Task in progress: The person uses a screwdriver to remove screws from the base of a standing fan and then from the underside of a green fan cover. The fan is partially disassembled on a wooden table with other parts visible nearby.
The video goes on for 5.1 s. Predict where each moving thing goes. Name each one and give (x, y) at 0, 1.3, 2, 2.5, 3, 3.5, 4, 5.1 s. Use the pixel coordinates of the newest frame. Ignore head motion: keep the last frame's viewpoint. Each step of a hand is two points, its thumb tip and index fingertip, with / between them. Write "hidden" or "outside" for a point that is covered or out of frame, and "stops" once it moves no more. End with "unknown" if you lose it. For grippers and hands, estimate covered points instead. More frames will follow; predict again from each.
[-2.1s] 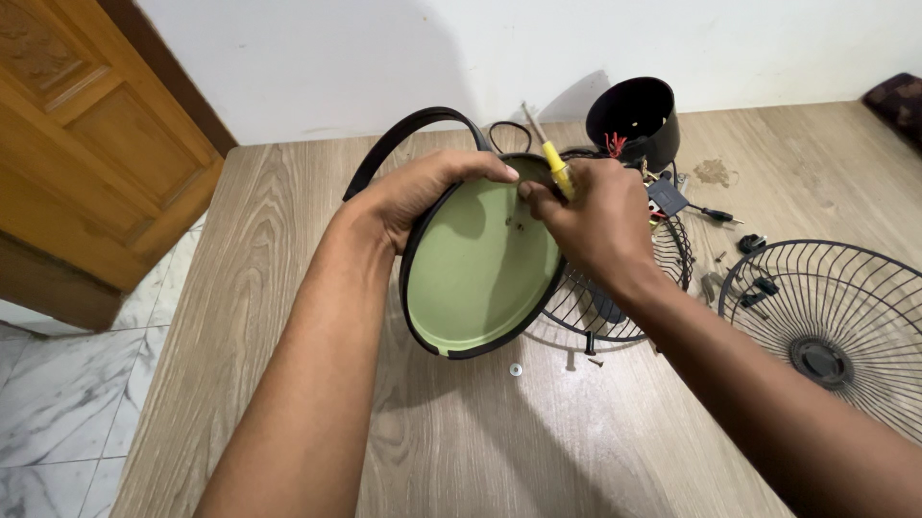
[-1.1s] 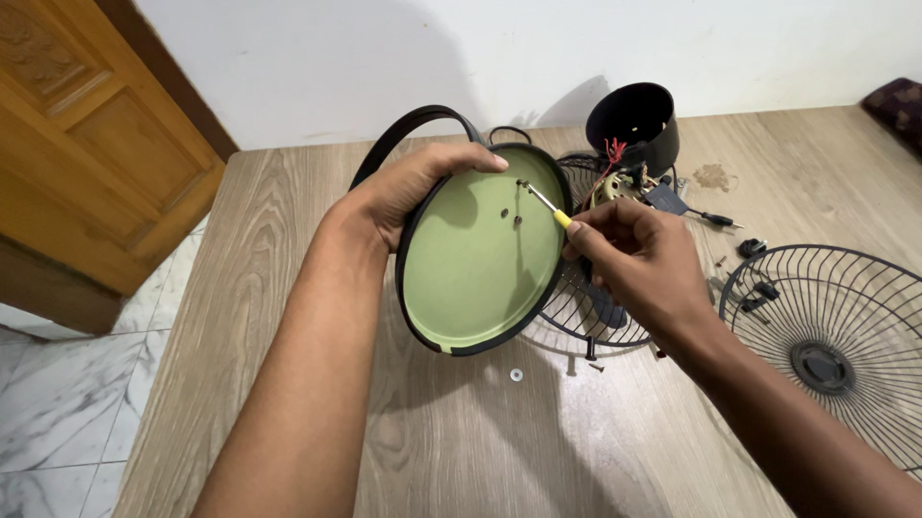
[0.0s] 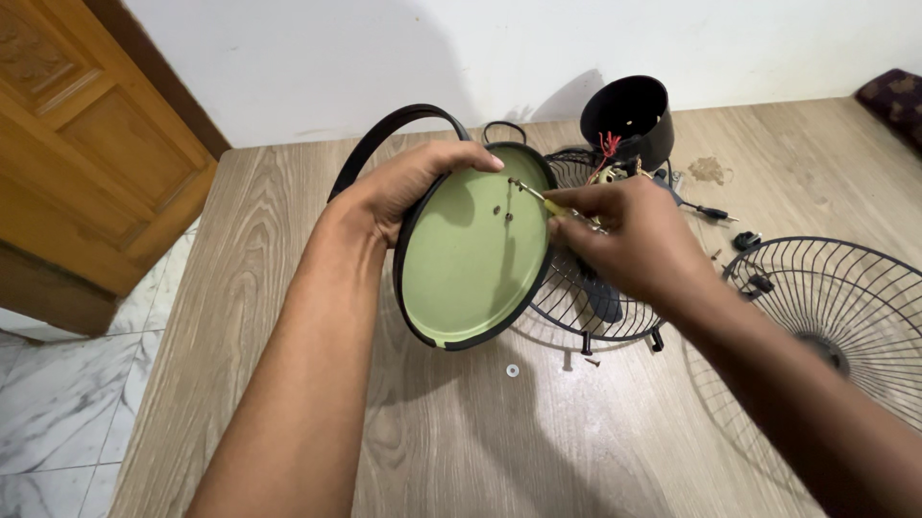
yellow and red screwdriver: (562, 211) (573, 223) (569, 212) (578, 225) (572, 219) (570, 214) (577, 240) (565, 177)
right hand: (540, 219)/(531, 189) (571, 192)/(544, 197) (577, 224)/(563, 199) (572, 205)/(559, 210) (578, 201)/(559, 202) (565, 223)/(560, 196) (560, 216)/(561, 234) (519, 196)/(524, 196)

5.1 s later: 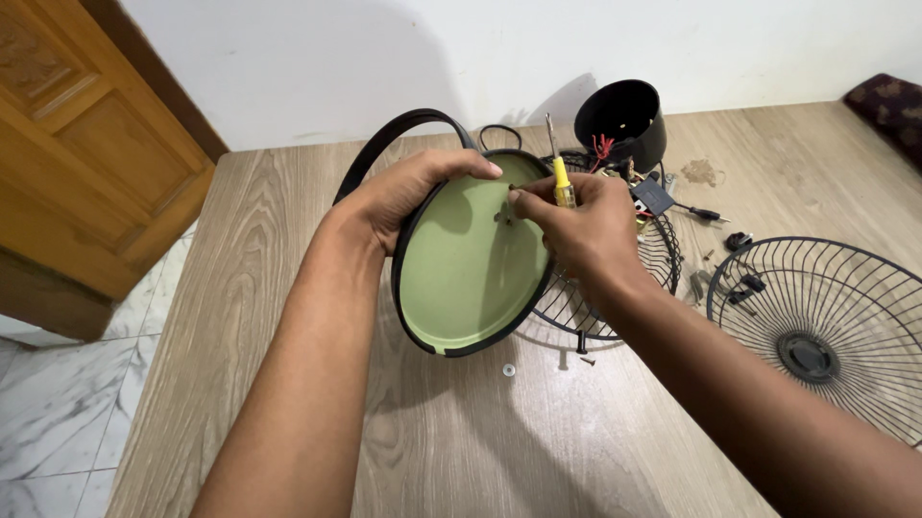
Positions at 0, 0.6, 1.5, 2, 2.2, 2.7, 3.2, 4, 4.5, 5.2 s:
green fan base with black rim and curved arm: (473, 255) (471, 254) (476, 244) (477, 243) (475, 243) (471, 247) (471, 275) (472, 286) (471, 262) (466, 243)
yellow and red screwdriver: (562, 181) (560, 201) (535, 284) (533, 285) (535, 282) (601, 257) (660, 359) (625, 372) (596, 289) (545, 229)
small metal screw: (513, 189) hidden hidden hidden hidden hidden (615, 354) (588, 377) (572, 361) (572, 361)
left hand: (493, 169)/(497, 190) (490, 169)/(495, 191) (481, 161)/(485, 179) (481, 159)/(485, 177) (481, 159)/(485, 177) (478, 171)/(483, 186) (488, 218)/(493, 221) (492, 240)/(509, 233) (476, 204)/(490, 193) (476, 162)/(476, 181)
right hand: (516, 201)/(520, 200) (511, 205)/(519, 213) (502, 313)/(519, 302) (511, 308)/(533, 299) (513, 302)/(529, 295) (556, 275)/(562, 276) (625, 370)/(631, 363) (602, 381)/(606, 365) (596, 284)/(584, 275) (547, 231)/(541, 216)

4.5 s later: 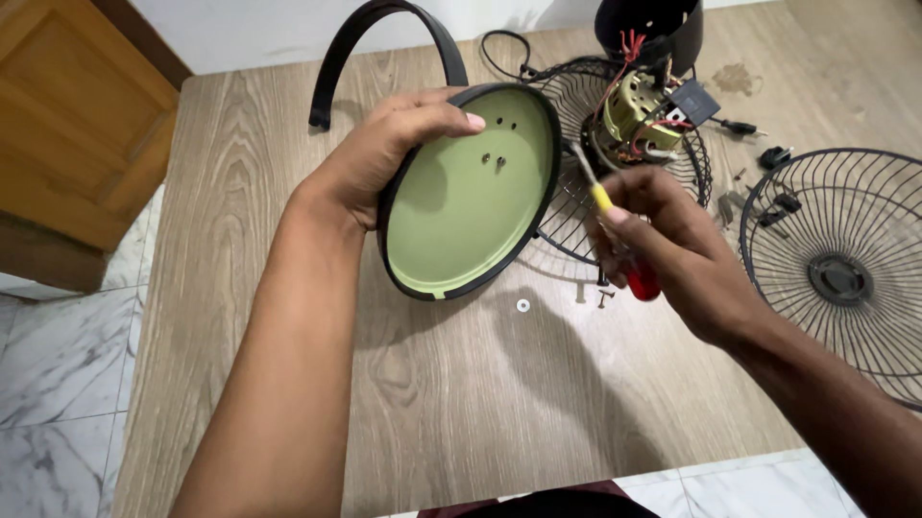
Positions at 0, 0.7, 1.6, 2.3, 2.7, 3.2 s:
green fan base with black rim and curved arm: (470, 193) (462, 170) stops
yellow and red screwdriver: (612, 217) (555, 149) (557, 146) (555, 170) (573, 190) (547, 160)
small metal screw: (486, 158) (486, 158) (483, 123) stops
left hand: (472, 121)/(489, 108) (470, 65)/(471, 92) (482, 58)/(487, 83) (488, 77)/(492, 103) (484, 73)/(491, 100) (483, 70)/(485, 93)
right hand: (613, 211)/(599, 202) (558, 151)/(550, 133) (554, 156)/(543, 135) (547, 185)/(526, 154) (559, 151)/(534, 183) (564, 178)/(556, 153)

